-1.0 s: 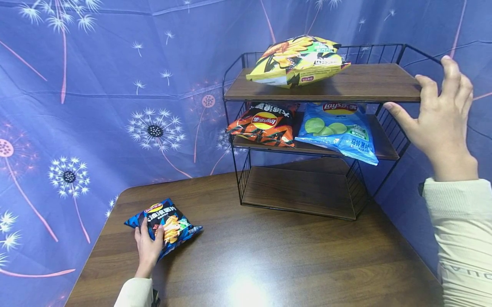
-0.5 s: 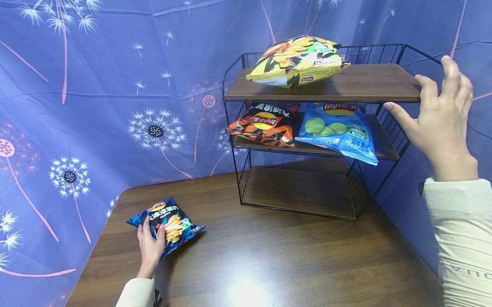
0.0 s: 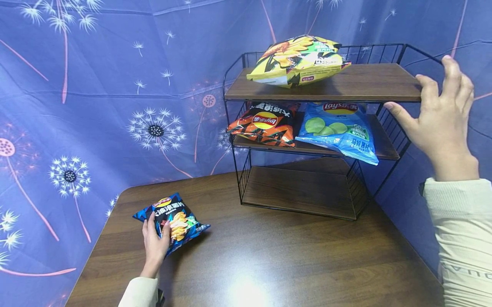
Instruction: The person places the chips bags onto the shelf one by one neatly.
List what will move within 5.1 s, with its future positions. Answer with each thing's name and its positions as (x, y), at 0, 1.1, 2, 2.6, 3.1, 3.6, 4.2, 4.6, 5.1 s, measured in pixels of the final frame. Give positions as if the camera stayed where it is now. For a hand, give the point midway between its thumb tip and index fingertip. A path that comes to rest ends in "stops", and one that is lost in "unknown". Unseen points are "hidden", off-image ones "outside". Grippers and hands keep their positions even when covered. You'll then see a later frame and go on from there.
dark blue and black chips bag: (172, 223) (203, 221) (218, 227) (225, 231) (237, 232) (249, 228) (258, 222) (261, 216) (266, 212)
left hand: (162, 220) (196, 218) (214, 224) (219, 228) (232, 228) (244, 224) (255, 214) (258, 206) (264, 203)

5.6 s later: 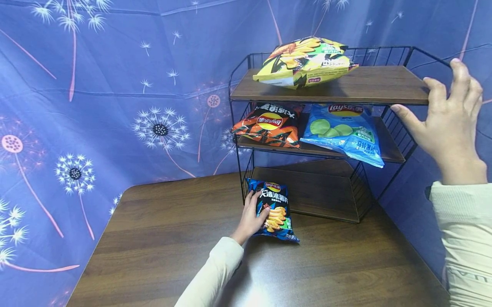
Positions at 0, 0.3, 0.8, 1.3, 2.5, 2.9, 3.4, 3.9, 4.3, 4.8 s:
dark blue and black chips bag: (273, 210) (274, 209) (275, 209) (278, 209) (285, 206) (284, 207) (284, 207) (284, 202) stops
left hand: (270, 201) (270, 201) (272, 203) (271, 203) (279, 207) (284, 213) (285, 211) (283, 205) (283, 210) (289, 222)

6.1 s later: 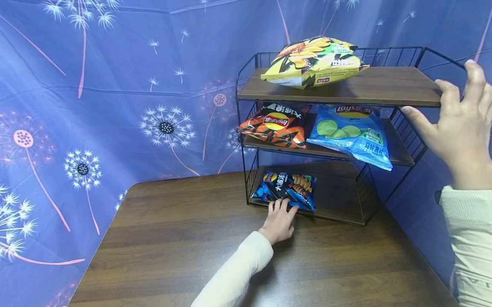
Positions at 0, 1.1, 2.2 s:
left hand: (300, 218) (288, 220) unknown

